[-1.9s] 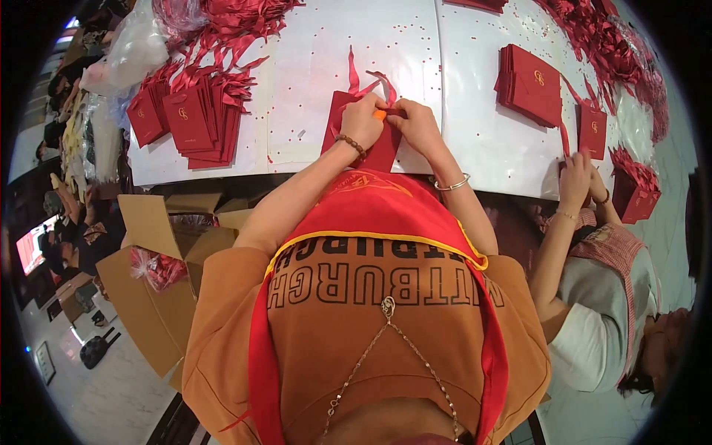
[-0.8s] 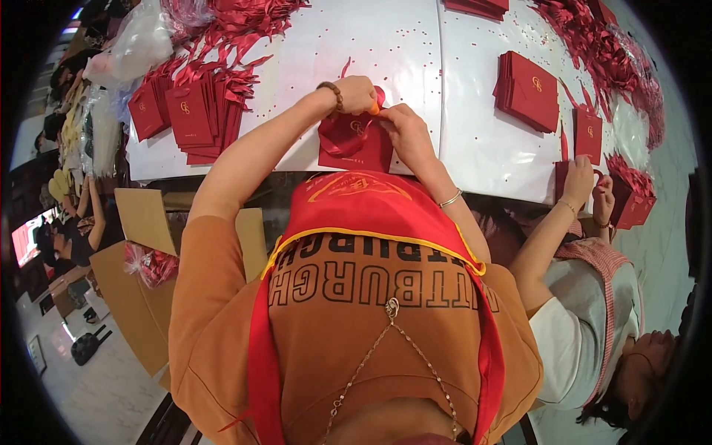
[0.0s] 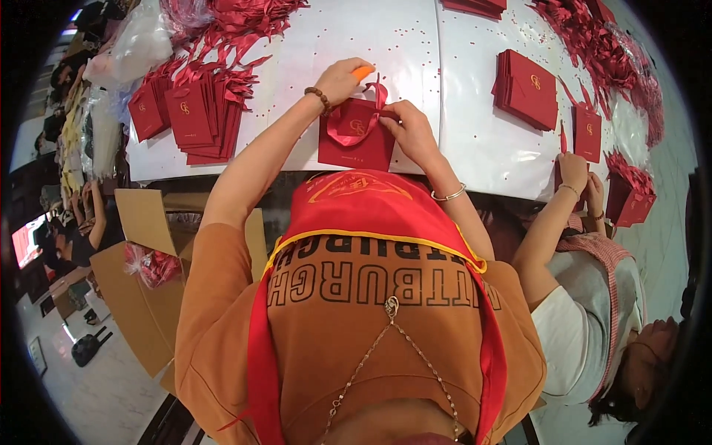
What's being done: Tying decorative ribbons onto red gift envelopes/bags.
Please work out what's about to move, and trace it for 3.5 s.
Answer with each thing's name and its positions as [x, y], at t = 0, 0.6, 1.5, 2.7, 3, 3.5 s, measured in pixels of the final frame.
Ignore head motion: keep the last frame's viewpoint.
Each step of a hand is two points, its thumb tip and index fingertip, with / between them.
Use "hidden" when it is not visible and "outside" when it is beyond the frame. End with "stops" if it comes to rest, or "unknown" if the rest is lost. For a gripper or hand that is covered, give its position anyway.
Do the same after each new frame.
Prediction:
red gift bag with gold logo: [356, 136] [346, 132] [197, 110] hidden hidden hidden
stack of red bags with ribbon handles: [202, 117] [202, 117] [210, 125] [285, 58] [320, 72] [286, 90]
red satin ribbon: [354, 139] [353, 72] hidden hidden hidden hidden
left hand: [369, 73]/[374, 70] [345, 33]/[345, 36] [190, 105]/[180, 98] [262, 76]/[249, 40] [308, 94]/[321, 34] [288, 81]/[295, 26]
right hand: [384, 120]/[385, 110] [373, 130]/[376, 99] [215, 101]/[232, 80] [311, 103]/[373, 68] [326, 111]/[363, 40] [306, 109]/[314, 47]

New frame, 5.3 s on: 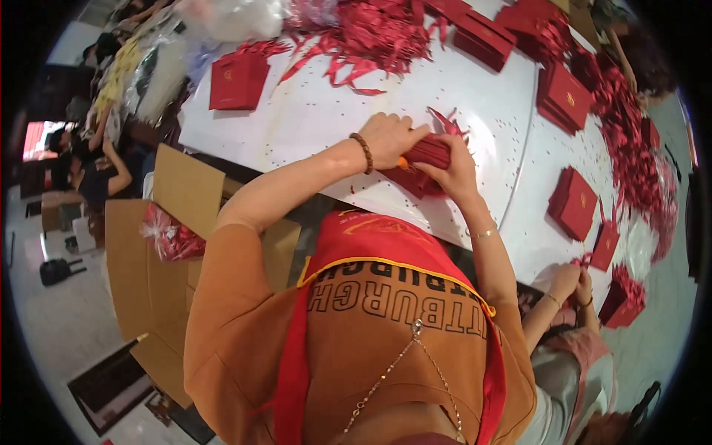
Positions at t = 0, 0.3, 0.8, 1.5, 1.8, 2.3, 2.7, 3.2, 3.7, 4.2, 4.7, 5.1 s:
stack of red bags with ribbon handles: [421, 162] [423, 158] [418, 163] [328, 163] [278, 115] [293, 98] [292, 99] [284, 96] stops
stack of red bags without ribbons: [484, 40] [484, 40] [484, 40] [484, 40] [484, 40] [484, 40] [484, 40] [484, 40] [474, 37] [474, 45] [448, 133] [443, 149]
pile of red satin ribbons: [376, 38] [376, 38] [376, 38] [376, 38] [376, 38] [376, 38] [376, 38] [376, 38] [376, 38] [376, 38] [376, 38] [370, 16]
left hand: [403, 158]/[424, 128] [403, 165]/[430, 125] [399, 165]/[406, 142] [324, 166]/[316, 137] [274, 112]/[276, 99] [287, 93]/[287, 91] [284, 92]/[275, 73] [267, 84]/[272, 68] [453, 34]/[439, 42] [448, 45]/[432, 39] [447, 128]/[457, 121] [401, 67]/[416, 43]
right hand: [415, 167]/[436, 126] [408, 184]/[456, 119] [414, 181]/[434, 141] [358, 179]/[360, 142] [301, 96]/[303, 61] [305, 117]/[320, 90] [298, 122]/[316, 90] [468, 79]/[468, 79] [489, 50]/[501, 66] [475, 54]/[475, 54] [420, 157]/[427, 131] [439, 155]/[455, 118]

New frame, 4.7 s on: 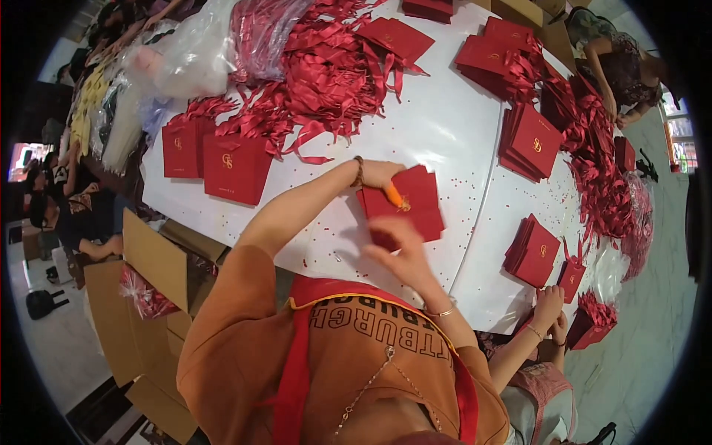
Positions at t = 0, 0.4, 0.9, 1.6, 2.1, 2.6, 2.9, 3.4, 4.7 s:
stack of red bags without ribbons: [403, 208] [397, 225] [395, 224] [393, 235] [396, 243] [395, 231] [402, 228] stops
red satin ribbon: hidden hidden hidden [361, 184] [341, 198] [321, 214] [322, 254] [318, 239] [318, 231]
pile of red satin ribbons: [332, 83] [326, 72] [334, 98] [329, 132] stops
left hand: [402, 201]/[415, 188] [358, 129]/[376, 100] [334, 147]/[344, 135] [351, 182]/[356, 170] [366, 198]/[374, 193] [334, 261]/[333, 261] [350, 242]/[357, 240] [372, 250]/[376, 242] [379, 234]/[381, 231]
right hand: [370, 244]/[378, 215] [394, 226]/[412, 186] [394, 226]/[414, 187] [393, 238]/[416, 202] [385, 234]/[393, 205] [386, 239]/[393, 223] [383, 243]/[391, 227] [391, 238]/[395, 225] [387, 243]/[391, 230]

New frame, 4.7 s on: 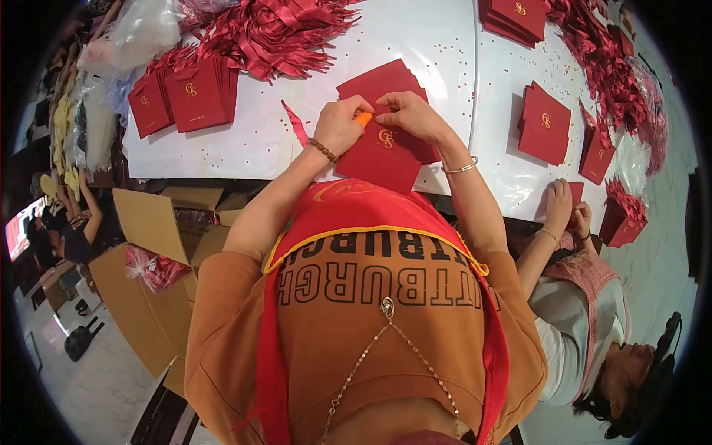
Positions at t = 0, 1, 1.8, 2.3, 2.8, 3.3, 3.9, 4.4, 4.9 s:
red satin ribbon: [298, 127] [301, 127] [298, 128] [313, 156] [322, 142] [324, 143] [350, 126] [335, 136] [333, 133]
left hand: [366, 114]/[368, 112] [361, 116]/[370, 107] [364, 115]/[368, 95] [355, 113]/[353, 111] [346, 74]/[342, 72] [320, 94]/[313, 94] [375, 100]/[384, 92] [392, 124]/[394, 116] [391, 121]/[384, 122]
right hand: [378, 122]/[380, 109] [381, 123]/[374, 110] [375, 124]/[368, 109] [368, 129]/[373, 122] [366, 126]/[370, 119] [369, 120]/[375, 111] [404, 133]/[410, 119] [403, 131]/[405, 122] [403, 131]/[403, 123]

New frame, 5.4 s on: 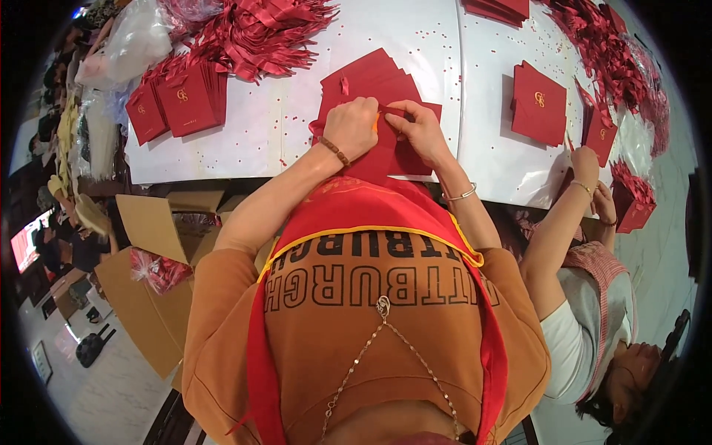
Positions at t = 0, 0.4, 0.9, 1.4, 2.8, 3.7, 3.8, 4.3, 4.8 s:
red gift bag with gold logo: [360, 145] [361, 147] [347, 143] [348, 143] [388, 134] [384, 137] [381, 138] stops
red satin ribbon: [316, 128] [320, 126] [331, 138] [340, 130] [445, 83] [363, 82] [361, 87] [356, 86] [361, 81]
red satin ribbon: hidden hidden hidden hidden hidden [284, 51] [286, 66] [298, 96] [302, 93]
left hand: [376, 113]/[368, 112] [381, 115]/[378, 110] [366, 111]/[357, 116] [371, 95]/[369, 96] [369, 88]/[364, 72] [342, 100]/[340, 94] [351, 115]/[351, 111] [358, 112]/[358, 110] [360, 111]/[364, 109]
right hand: [389, 117]/[387, 109] [391, 120]/[390, 110] [377, 122]/[378, 110] [380, 121]/[382, 111] [435, 88]/[423, 85] [391, 115]/[396, 99] [386, 115]/[391, 98] [376, 112]/[377, 102] [378, 112]/[378, 100]

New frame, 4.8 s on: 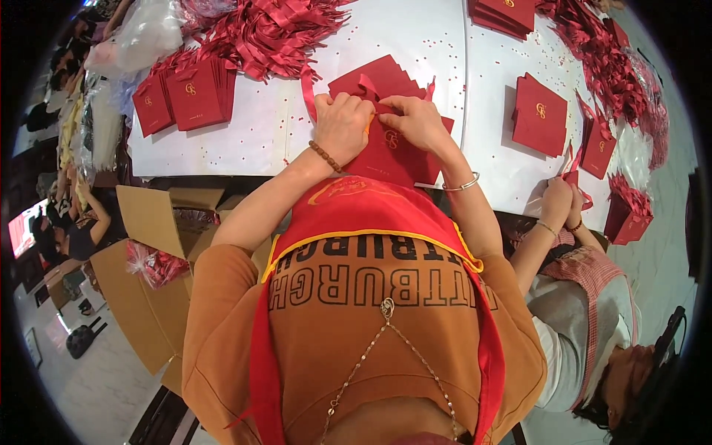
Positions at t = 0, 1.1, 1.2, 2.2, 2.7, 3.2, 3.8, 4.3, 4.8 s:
red gift bag with gold logo: [386, 147] [389, 149] [389, 149] [383, 148] [379, 147] [381, 146] [380, 145] [372, 156] [372, 157]
red satin ribbon: [367, 86] [374, 86] [374, 86] [424, 96] [421, 93] [428, 95] [435, 99] [431, 105] [428, 107]
red satin ribbon: [309, 95] [319, 94] [319, 93] [339, 104] [337, 106] [373, 86] [361, 139] [371, 126] [375, 126]
left hand: [365, 115]/[370, 113] [375, 114]/[376, 108] [376, 112]/[377, 105] [333, 64]/[326, 70] [329, 53]/[328, 50] [380, 94]/[380, 95] [377, 108]/[394, 98] [386, 125]/[393, 110] [383, 129]/[386, 124]
right hand: [383, 116]/[383, 105] [386, 124]/[384, 108] [386, 123]/[385, 107] [374, 125]/[380, 111] [372, 122]/[379, 107] [396, 130]/[397, 117] [406, 119]/[409, 121] [395, 130]/[397, 128] [402, 130]/[397, 126]

